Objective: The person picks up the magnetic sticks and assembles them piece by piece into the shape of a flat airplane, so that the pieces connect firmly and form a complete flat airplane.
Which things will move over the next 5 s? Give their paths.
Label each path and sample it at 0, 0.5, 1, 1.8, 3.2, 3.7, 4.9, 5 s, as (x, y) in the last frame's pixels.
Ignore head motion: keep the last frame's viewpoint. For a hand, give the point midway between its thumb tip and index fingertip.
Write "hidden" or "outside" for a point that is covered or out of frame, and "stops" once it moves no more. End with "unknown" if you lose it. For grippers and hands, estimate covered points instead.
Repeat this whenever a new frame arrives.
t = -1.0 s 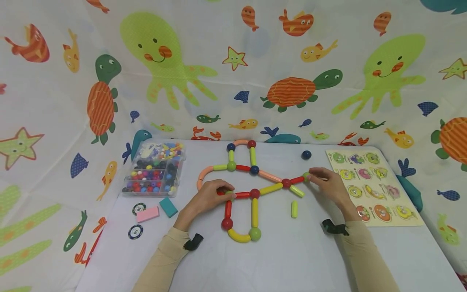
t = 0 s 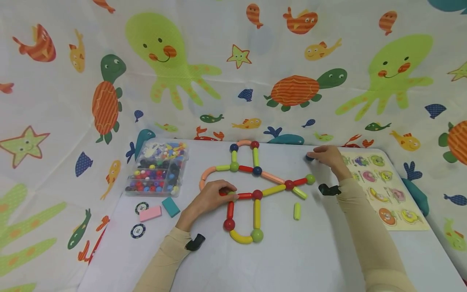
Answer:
dark blue magnetic ball: (309, 157) (309, 156) (320, 146) (314, 196) stops
short lime green magnetic stick: (297, 212) (297, 212) (297, 212) (297, 212) (297, 212) (297, 209) (316, 182) (315, 183)
right hand: (308, 152) (307, 153) (319, 143) (313, 195) (305, 196) (293, 210) (315, 180) (314, 182)

